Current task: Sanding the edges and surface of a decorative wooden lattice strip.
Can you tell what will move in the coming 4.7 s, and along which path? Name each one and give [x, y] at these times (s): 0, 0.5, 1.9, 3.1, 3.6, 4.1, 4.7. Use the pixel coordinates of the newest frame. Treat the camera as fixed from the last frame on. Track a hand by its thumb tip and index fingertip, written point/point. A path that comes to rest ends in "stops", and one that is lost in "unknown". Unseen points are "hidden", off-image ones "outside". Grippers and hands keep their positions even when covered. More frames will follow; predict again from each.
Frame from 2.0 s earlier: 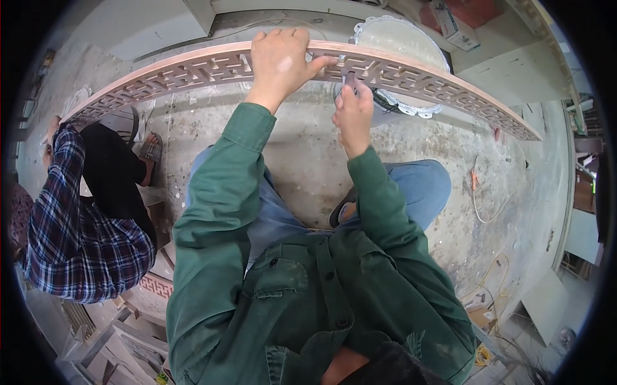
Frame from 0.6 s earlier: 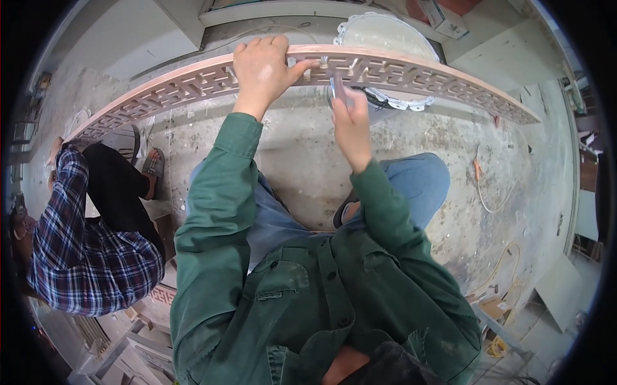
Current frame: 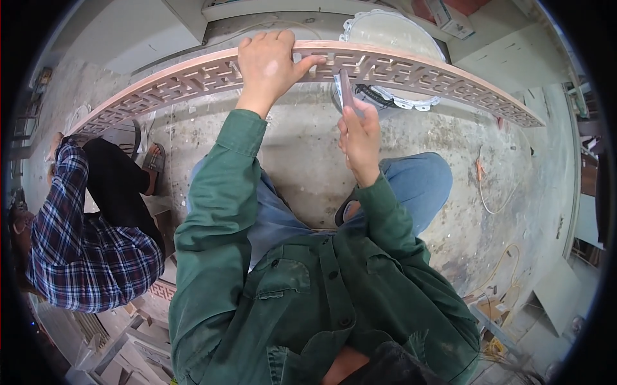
sandpaper-wrapped sanding stick: [347, 94] [346, 90] [344, 82] [347, 88] [346, 83] [359, 90] [332, 96]
right hand: [346, 104]/[347, 99] [339, 103]/[344, 97] [339, 89]/[341, 86] [345, 97]/[348, 94] [341, 89]/[346, 87] [355, 97]/[364, 92] [334, 108]/[344, 103]

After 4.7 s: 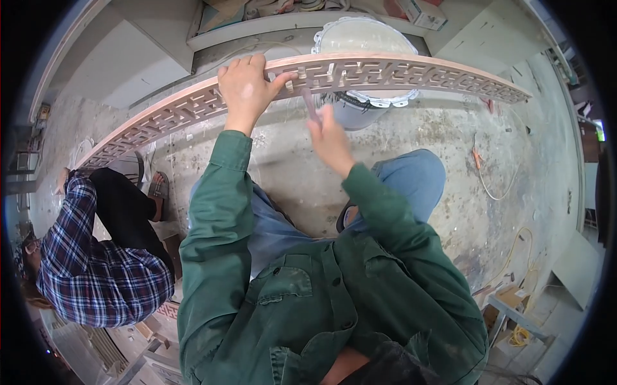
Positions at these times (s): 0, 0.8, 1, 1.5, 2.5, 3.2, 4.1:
sandpaper-wrapped sanding stick: [311, 108] [392, 9] [386, 10] [382, 10] [382, 11] hidden [390, 1]
long wooden lattice strip: [273, 80] [279, 80] [279, 82] [278, 84] [287, 73] [243, 98] [275, 80]
low wooden stool: hidden hidden hidden hidden [328, 237] [313, 256] [294, 253]
left hand: [296, 78]/[264, 73] [306, 116]/[295, 85] [311, 121]/[302, 85] [316, 135]/[289, 95] [321, 244]/[320, 235] [312, 263]/[310, 262] [224, 102]/[209, 71]
right hand: [314, 119]/[323, 112] [392, 30]/[399, 25] [383, 29]/[389, 25] [381, 31]/[389, 26] [378, 21]/[386, 16] [414, 42]/[413, 35] [380, 25]/[388, 24]

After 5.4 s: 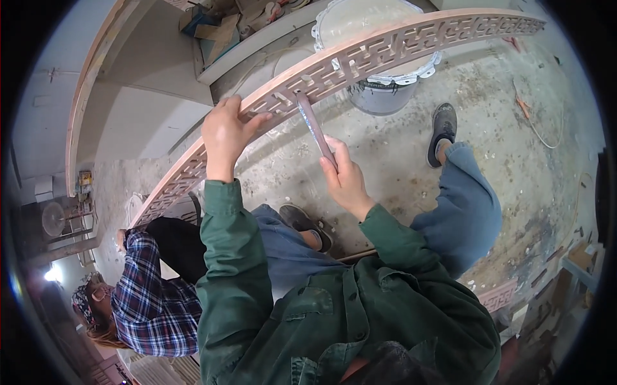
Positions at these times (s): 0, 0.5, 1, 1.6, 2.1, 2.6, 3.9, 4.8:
sandpaper-wrapped sanding stick: [316, 133] [320, 121] [322, 120] [314, 101] [312, 105] stops
left hand: [268, 116]/[238, 116] [273, 113]/[246, 113] [273, 114]/[248, 113] [275, 111]/[248, 110] stops
right hand: [324, 160]/[327, 139] [329, 148]/[331, 130] [328, 138]/[329, 126] [317, 116]/[317, 104] [315, 121]/[312, 107] [316, 118]/[310, 106] [311, 121]/[315, 116] [318, 129]/[325, 127]

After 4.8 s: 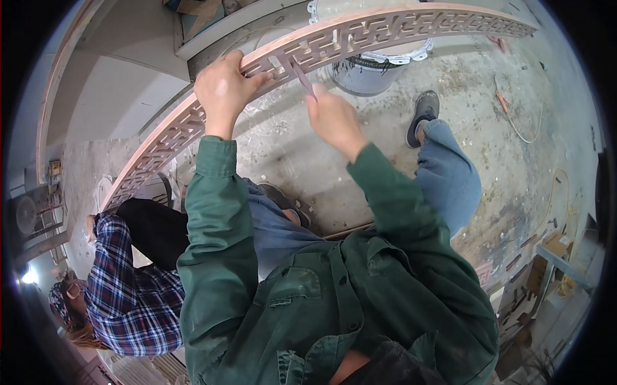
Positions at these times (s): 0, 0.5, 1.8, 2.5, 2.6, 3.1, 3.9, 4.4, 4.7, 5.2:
sandpaper-wrapped sanding stick: [304, 81] [311, 88] [299, 68] [314, 77] [305, 63] [317, 68] [303, 66] [308, 80] [303, 68] [298, 75]
right hand: [308, 101]/[314, 99] [317, 109]/[323, 108] [298, 80]/[304, 74] [311, 87]/[315, 85] [303, 73]/[307, 73] [321, 80]/[333, 92] [300, 74]/[307, 81] [310, 92]/[318, 94] [300, 79]/[306, 80] [298, 90]/[306, 92]

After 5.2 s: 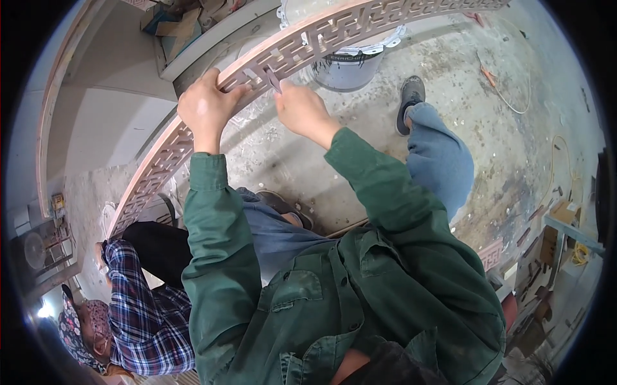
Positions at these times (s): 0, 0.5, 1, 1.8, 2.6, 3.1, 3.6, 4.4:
sandpaper-wrapped sanding stick: [275, 83] [275, 83] [282, 90] [286, 83] [308, 83] [307, 83] [304, 81] [300, 89]
left hand: [246, 88]/[218, 91] [249, 87]/[219, 88] [246, 86]/[222, 84] [249, 84]/[229, 80] stops
right hand: [277, 97]/[285, 97] [280, 103]/[289, 99] [280, 107]/[290, 105] [289, 99]/[298, 97] [313, 87]/[305, 95] [311, 83]/[302, 92] [303, 81]/[294, 89] [300, 91]/[293, 99]

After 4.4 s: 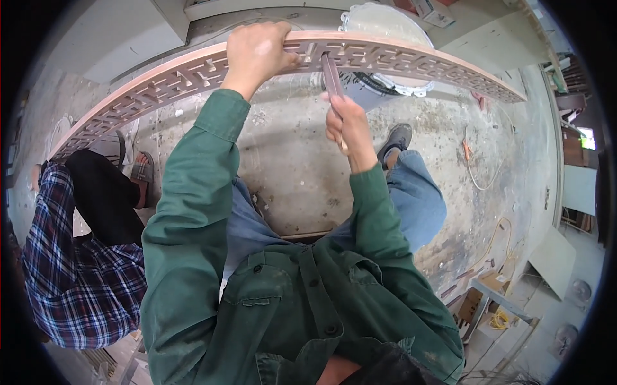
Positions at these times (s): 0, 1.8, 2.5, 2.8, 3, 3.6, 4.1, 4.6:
sandpaper-wrapped sanding stick: [334, 89] [432, 33] [399, 21] [399, 19] [399, 19] [374, 45] [341, 63] [343, 89]
long wooden lattice strip: [313, 52] [314, 50] [328, 50] [325, 48] [328, 48] [330, 47] [317, 47] [317, 47]
left hand: [296, 59]/[279, 43] [301, 57]/[302, 26] [328, 76]/[337, 44] [337, 76]/[354, 47] [332, 77]/[347, 48] [333, 69]/[336, 42] [342, 58]/[352, 54] [348, 74]/[343, 80]
right hand: [334, 90]/[321, 93] [419, 58]/[415, 63] [396, 38]/[401, 43] [396, 38]/[401, 43] [398, 39]/[403, 44] [383, 71]/[368, 70] [351, 95]/[338, 101] [348, 95]/[338, 104]

